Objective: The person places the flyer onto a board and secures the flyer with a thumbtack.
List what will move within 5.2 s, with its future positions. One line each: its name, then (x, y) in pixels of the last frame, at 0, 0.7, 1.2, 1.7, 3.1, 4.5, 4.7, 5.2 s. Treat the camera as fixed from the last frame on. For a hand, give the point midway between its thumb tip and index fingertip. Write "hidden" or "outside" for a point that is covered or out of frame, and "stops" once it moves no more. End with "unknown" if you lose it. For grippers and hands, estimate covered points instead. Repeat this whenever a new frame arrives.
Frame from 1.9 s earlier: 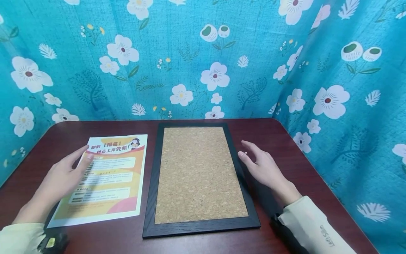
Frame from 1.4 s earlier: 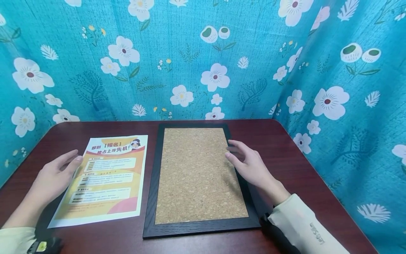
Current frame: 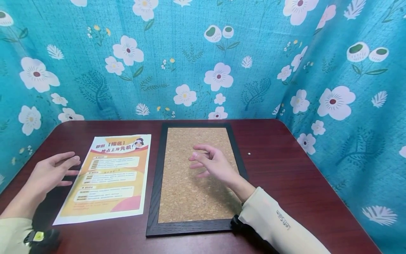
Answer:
right hand: (195, 151) (179, 154) (165, 154) (154, 157) (142, 153) stops

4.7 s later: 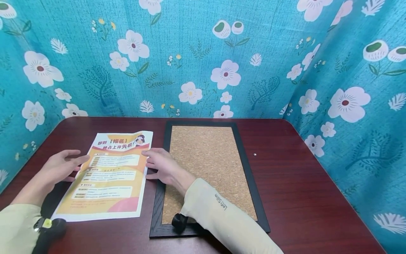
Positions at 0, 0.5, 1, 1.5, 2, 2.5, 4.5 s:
colorful printed flyer: (112, 171) (112, 170) (111, 170) (109, 169) (107, 168) (107, 166) (115, 159)
left hand: (83, 155) (85, 156) (88, 156) (89, 157) (96, 157) (101, 155) (91, 144)
right hand: (147, 151) (147, 151) (142, 152) (138, 151) (137, 152) (133, 153) (147, 151)

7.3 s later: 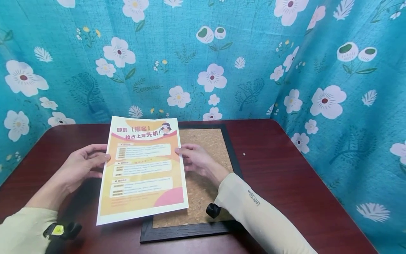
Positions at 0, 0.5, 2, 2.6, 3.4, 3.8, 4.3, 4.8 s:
colorful printed flyer: (143, 167) (155, 165) (188, 165) (198, 166) (198, 170) stops
left hand: (113, 151) (124, 150) (160, 151) (168, 153) (169, 157) (169, 159) stops
right hand: (178, 150) (188, 150) (219, 152) (226, 154) (226, 158) (228, 159) (229, 159) (232, 160)

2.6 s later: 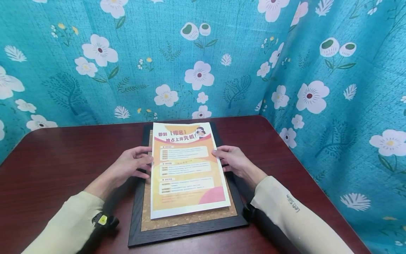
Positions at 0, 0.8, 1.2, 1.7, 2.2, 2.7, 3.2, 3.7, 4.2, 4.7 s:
left hand: (155, 153) (157, 158) (156, 159) (155, 161) (155, 162) (143, 153) (127, 148) (132, 151) stops
right hand: (215, 152) (215, 157) (217, 157) (218, 157) (221, 158) (233, 157) (246, 156) (244, 151) (238, 151) (237, 151)

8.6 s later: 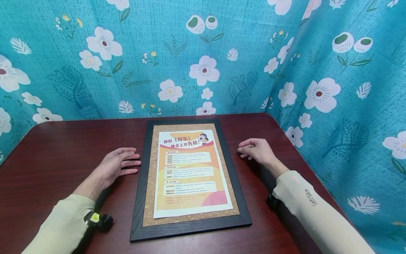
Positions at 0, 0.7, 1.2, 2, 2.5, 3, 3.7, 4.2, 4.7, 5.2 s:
small silver thumbtack: (239, 149) (236, 147) (236, 147) (238, 147) (237, 148) (230, 149) stops
right hand: (243, 147) (241, 145) (241, 146) (242, 145) (240, 147) (241, 150) (236, 151) (234, 150) (235, 151) (237, 148)

